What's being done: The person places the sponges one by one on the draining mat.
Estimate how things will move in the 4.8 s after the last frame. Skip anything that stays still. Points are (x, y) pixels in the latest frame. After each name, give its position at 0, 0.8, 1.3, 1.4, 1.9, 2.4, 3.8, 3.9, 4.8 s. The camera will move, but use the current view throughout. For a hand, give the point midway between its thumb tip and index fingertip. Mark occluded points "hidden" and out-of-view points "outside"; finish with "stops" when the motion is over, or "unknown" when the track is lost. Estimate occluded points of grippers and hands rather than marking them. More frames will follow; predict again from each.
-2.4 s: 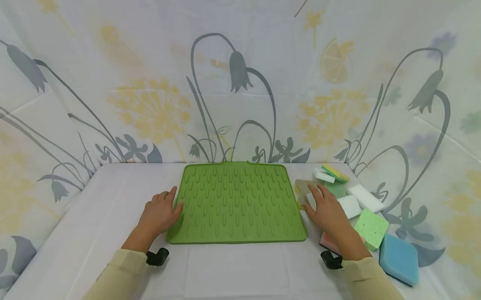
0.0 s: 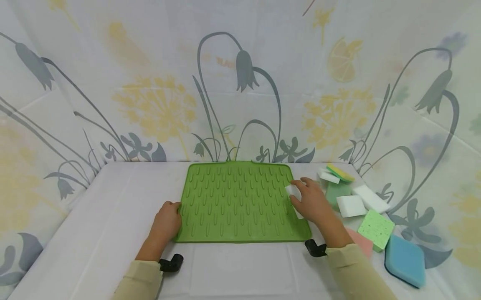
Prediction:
white rectangular sponge: (297, 200) (275, 196) (263, 190) (261, 189) (252, 186) (239, 183) (212, 175) (210, 176) (201, 181)
right hand: (293, 188) (272, 183) (260, 176) (257, 177) (248, 173) (236, 169) (212, 161) (210, 161) (204, 168)

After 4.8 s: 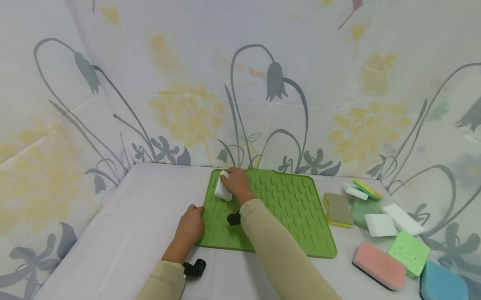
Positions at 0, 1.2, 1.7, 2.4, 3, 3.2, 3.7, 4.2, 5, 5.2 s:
right hand: (227, 173) (224, 178) (231, 177) (244, 184) (263, 194) (270, 197) (288, 200) (305, 202) (324, 206) (326, 207)

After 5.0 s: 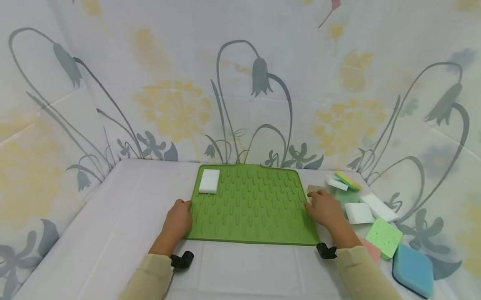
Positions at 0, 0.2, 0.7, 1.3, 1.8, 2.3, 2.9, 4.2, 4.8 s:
yellow sponge with grey-brown scouring top: (319, 197) (319, 197) (320, 198) (321, 198) (319, 195) (312, 194) (298, 193) (260, 198) (247, 201)
right hand: (307, 198) (310, 199) (312, 200) (311, 199) (310, 196) (302, 196) (289, 197) (253, 203) (239, 206)

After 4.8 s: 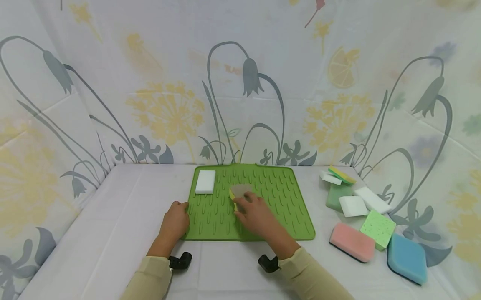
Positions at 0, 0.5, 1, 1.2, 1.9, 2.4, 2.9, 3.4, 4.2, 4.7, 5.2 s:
yellow sponge with grey-brown scouring top: (243, 199) (233, 202) (224, 204) (219, 205) (208, 207) (204, 209) (201, 209) stops
right hand: (236, 205) (229, 209) (219, 211) (214, 212) (203, 213) (198, 214) (197, 217) (197, 216) (226, 211) (255, 206) (275, 207)

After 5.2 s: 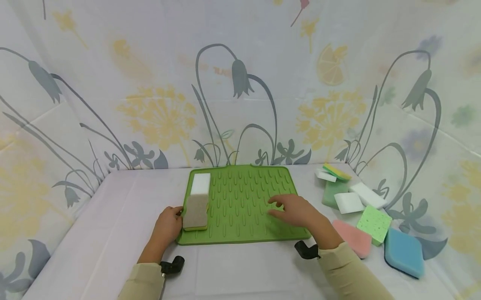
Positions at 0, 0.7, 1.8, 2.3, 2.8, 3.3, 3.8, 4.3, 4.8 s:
white square sponge: (349, 203) (349, 203) (349, 203) (347, 201) (347, 201) (347, 202) (343, 199) (331, 192) (314, 185)
right hand: (271, 207) (301, 192) (332, 195) (337, 197) (338, 198) (339, 198) (336, 196) (324, 192) (307, 188)

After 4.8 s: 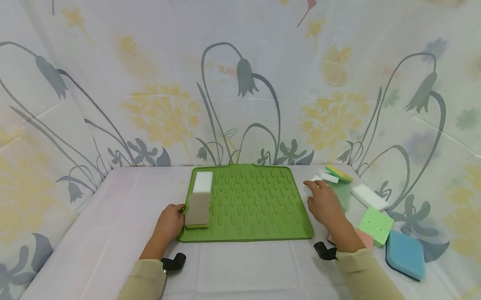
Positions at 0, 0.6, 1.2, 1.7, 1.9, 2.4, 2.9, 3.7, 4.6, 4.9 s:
white square sponge: (317, 186) (297, 181) (279, 179) (263, 178) (258, 178) (245, 177) (237, 178) (227, 179) (224, 182) (224, 183)
right hand: (309, 188) (290, 186) (272, 185) (262, 184) (257, 185) (246, 185) (237, 186) (226, 185) (222, 187) (222, 188)

